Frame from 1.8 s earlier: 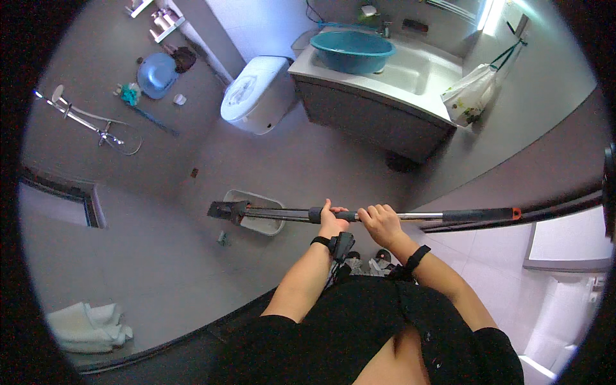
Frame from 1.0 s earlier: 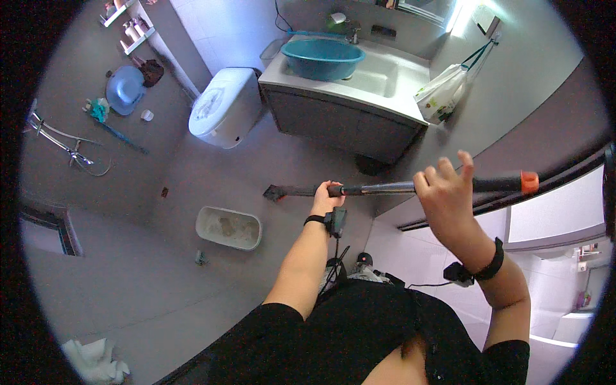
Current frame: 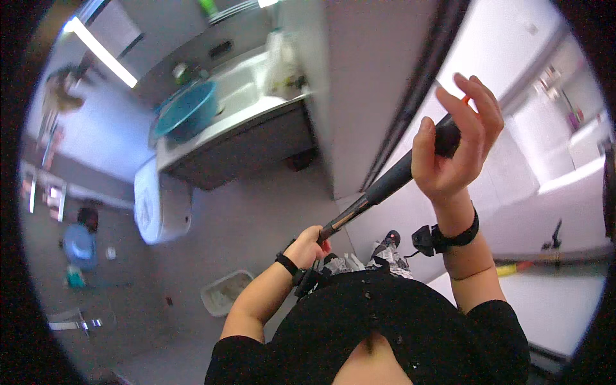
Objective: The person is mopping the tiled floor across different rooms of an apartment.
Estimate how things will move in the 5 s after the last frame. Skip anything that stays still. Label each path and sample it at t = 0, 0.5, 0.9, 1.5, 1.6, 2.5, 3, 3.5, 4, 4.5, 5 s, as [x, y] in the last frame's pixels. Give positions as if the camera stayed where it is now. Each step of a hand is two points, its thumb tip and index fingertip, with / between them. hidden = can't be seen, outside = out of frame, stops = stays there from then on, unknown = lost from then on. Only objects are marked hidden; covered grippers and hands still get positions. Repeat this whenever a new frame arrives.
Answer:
gray flat mop with orange tip: [329, 229] [478, 177] [519, 154] [549, 137] [550, 138] [564, 120] [570, 118] [566, 102] [559, 88] [552, 75] [541, 62]
left hand: [330, 239]/[327, 241] [435, 190]/[432, 188] [495, 164]/[494, 163] [535, 148]/[535, 149] [538, 147]/[537, 148] [556, 127]/[555, 129] [563, 124]/[563, 125] [559, 106]/[558, 107] [553, 91]/[552, 92] [544, 76]/[543, 77] [532, 65]/[532, 66]
right hand: [434, 116]/[444, 95] [570, 113]/[585, 108] [552, 126]/[551, 133] [569, 128]/[569, 136] [571, 128]/[571, 136] [577, 114]/[576, 117] [585, 118]/[581, 118] [583, 107]/[576, 104] [575, 91]/[570, 90] [566, 75]/[563, 76] [552, 59]/[551, 62]

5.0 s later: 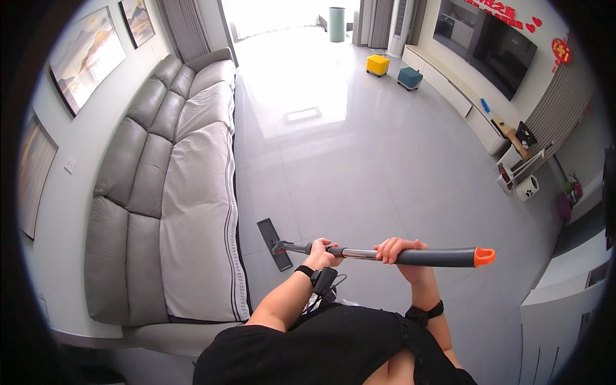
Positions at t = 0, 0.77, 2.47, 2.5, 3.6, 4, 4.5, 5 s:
gray flat mop with orange tip: [339, 252] [346, 133] [285, 38] [285, 37] [267, 25] [265, 23] [267, 16] [276, 11]
left hand: [329, 242]/[328, 244] [335, 157]/[334, 156] [283, 53]/[284, 55] [283, 52]/[284, 53] [267, 37]/[268, 38] [263, 36]/[264, 36] [266, 25]/[267, 25] [278, 18]/[278, 19]
right hand: [421, 239]/[392, 264] [389, 98]/[388, 115] [297, 16]/[299, 20] [297, 16]/[298, 20] [273, 8]/[274, 10] [269, 8]/[270, 10] [269, 5]/[269, 7] [277, 1]/[276, 4]

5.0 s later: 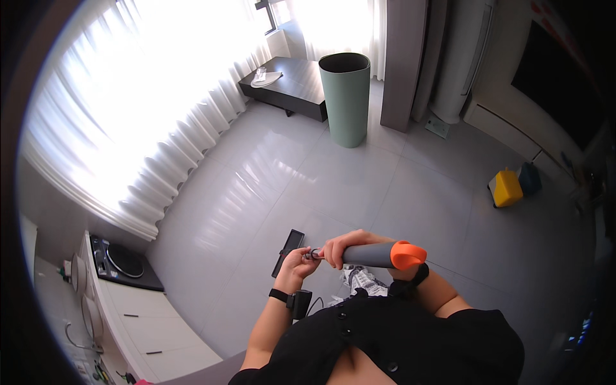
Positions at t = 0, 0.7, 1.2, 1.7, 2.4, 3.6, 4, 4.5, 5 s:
gray flat mop with orange tip: [316, 254] [326, 119] [317, 75] [297, 76] [295, 75] [305, 69] [306, 67] [314, 52] [335, 39]
rolled green mat: [346, 99] [346, 99] [346, 99] [346, 99] [360, 92] [419, 97] [391, 62] stops
left hand: [308, 245]/[310, 248] [322, 136]/[325, 134] [319, 90]/[320, 84] [291, 73]/[290, 75] [290, 71]/[289, 73] [305, 66]/[304, 68] [311, 65]/[310, 68] [323, 77]/[320, 79] [340, 64]/[345, 65]
right hand: [376, 266]/[346, 266] [347, 105]/[345, 99] [318, 66]/[317, 62] [356, 64]/[361, 61] [391, 95]/[392, 96] [429, 112]/[426, 121] [383, 69]/[381, 73] [317, 15]/[317, 20] [343, 0]/[338, 7]

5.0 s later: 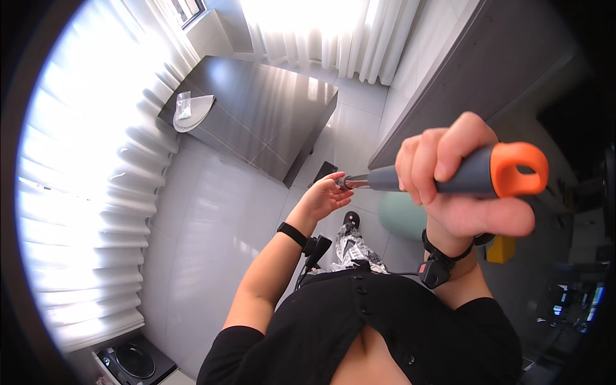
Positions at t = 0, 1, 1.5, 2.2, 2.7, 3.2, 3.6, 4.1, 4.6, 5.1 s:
gray flat mop with orange tip: [346, 182] [354, 25] [323, 2] [335, 1] [303, 24] [283, 32] [276, 32] [277, 34] [310, 47] [338, 45]
left hand: [336, 186]/[343, 172] [356, 45]/[359, 46] [327, 20]/[326, 21] [336, 15]/[333, 18] [314, 34]/[308, 36] [296, 37]/[292, 40] [287, 37]/[281, 39] [293, 40]/[284, 43] [332, 52]/[323, 55] [366, 44]/[364, 50]
right hand: [534, 241]/[445, 155] outside/[391, 4] outside outside [351, 10]/[348, 13] [318, 33]/[317, 34] [303, 34]/[303, 37] [300, 33]/[296, 36] [355, 41]/[352, 45] [394, 38]/[389, 40]

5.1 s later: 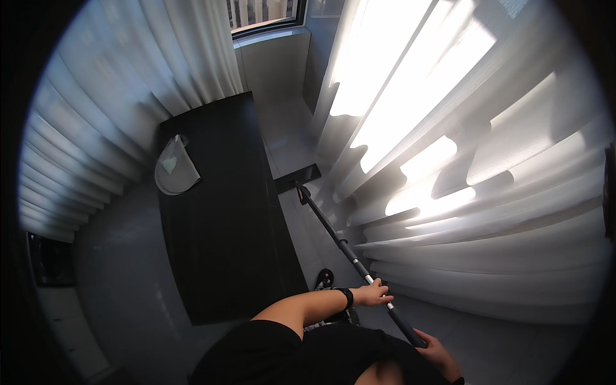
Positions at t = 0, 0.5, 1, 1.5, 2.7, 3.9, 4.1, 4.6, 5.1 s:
gray flat mop with orange tip: [360, 267] [332, 175] [334, 121] [338, 110] [395, 302] [363, 238] [374, 262] [368, 337] [364, 372]
left hand: [391, 299]/[383, 296] [355, 202]/[352, 204] [341, 146]/[348, 140] [339, 137]/[345, 118] [396, 320]/[416, 306] [349, 229]/[351, 225] [357, 259]/[364, 247] [353, 328]/[367, 316] [360, 360]/[368, 350]
right hand: [412, 349]/[413, 331] [368, 242]/[369, 224] [371, 167]/[378, 144] [359, 127]/[359, 126] [486, 383]/[475, 375] [428, 313]/[429, 307] [452, 345]/[449, 336] outside outside

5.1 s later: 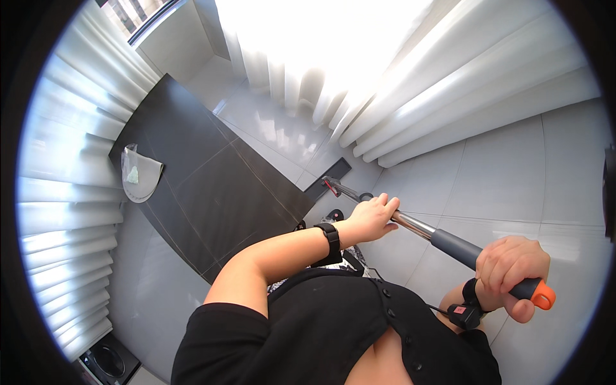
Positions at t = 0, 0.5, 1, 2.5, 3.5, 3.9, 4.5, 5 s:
gray flat mop with orange tip: [395, 216] [409, 158] [437, 173] [459, 178] [465, 150] [466, 139] [480, 171] [473, 172]
left hand: [390, 223]/[391, 208] [386, 163]/[390, 152] [414, 169]/[415, 167] [444, 186]/[442, 184] [444, 172]/[439, 170] [439, 162]/[433, 162] [443, 195]/[443, 190] [446, 189]/[450, 185]
right hand: [507, 318]/[504, 292] [531, 212]/[519, 206] [532, 243]/[524, 241] [583, 184]/[574, 195] [568, 107]/[566, 120] [554, 81]/[555, 93] [583, 160]/[572, 161] [570, 158]/[566, 165]

